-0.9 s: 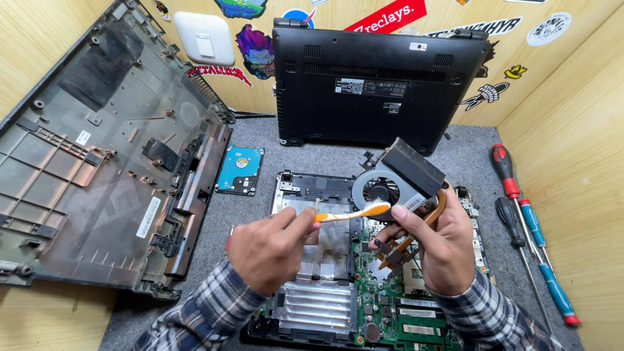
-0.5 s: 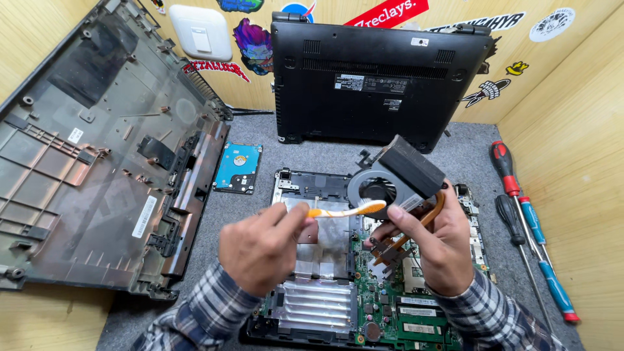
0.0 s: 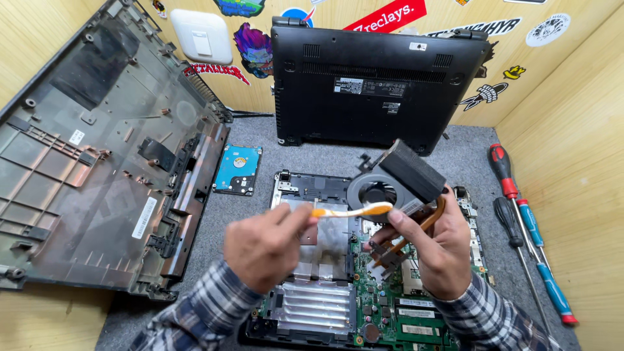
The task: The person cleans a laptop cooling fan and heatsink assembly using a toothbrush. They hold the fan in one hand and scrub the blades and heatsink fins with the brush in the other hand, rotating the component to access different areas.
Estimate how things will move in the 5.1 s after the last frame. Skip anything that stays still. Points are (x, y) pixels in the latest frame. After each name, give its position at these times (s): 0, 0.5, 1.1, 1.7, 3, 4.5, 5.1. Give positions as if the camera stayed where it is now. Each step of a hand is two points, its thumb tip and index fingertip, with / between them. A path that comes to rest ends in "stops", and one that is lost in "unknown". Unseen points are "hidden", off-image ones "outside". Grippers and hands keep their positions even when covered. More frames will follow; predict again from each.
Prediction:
orange and white toothbrush: (341, 214) (338, 207) (328, 200) (282, 195) (335, 210) (324, 199) (319, 200)
laptop cooling fan and heatsink assembly: (399, 200) (395, 203) (394, 200) (358, 231) (384, 206) (384, 202) (387, 201)
left hand: (315, 222)/(310, 209) (315, 221)/(308, 216) (304, 218)/(299, 200) (324, 237)/(295, 240) (315, 227)/(315, 220) (305, 208)/(288, 216) (300, 208)/(296, 203)
right hand: (395, 215)/(405, 190) (392, 216)/(399, 190) (389, 215)/(398, 187) (353, 251)/(356, 196) (374, 223)/(384, 196) (377, 221)/(390, 202) (379, 220)/(388, 190)

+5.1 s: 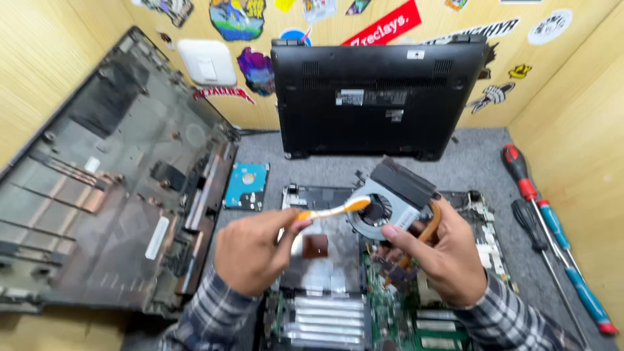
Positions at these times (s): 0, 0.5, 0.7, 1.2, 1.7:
orange and white toothbrush: (325, 213) (345, 235) (304, 203) (305, 209) (333, 223)
laptop cooling fan and heatsink assembly: (394, 211) (400, 209) (396, 213) (410, 200) (394, 220)
left hand: (306, 222)/(302, 217) (331, 254)/(322, 250) (289, 218)/(276, 225) (290, 231)/(290, 216) (295, 234)/(306, 223)
right hand: (387, 230)/(395, 199) (393, 227)/(402, 204) (391, 233)/(397, 200) (402, 216)/(413, 191) (389, 237)/(394, 211)

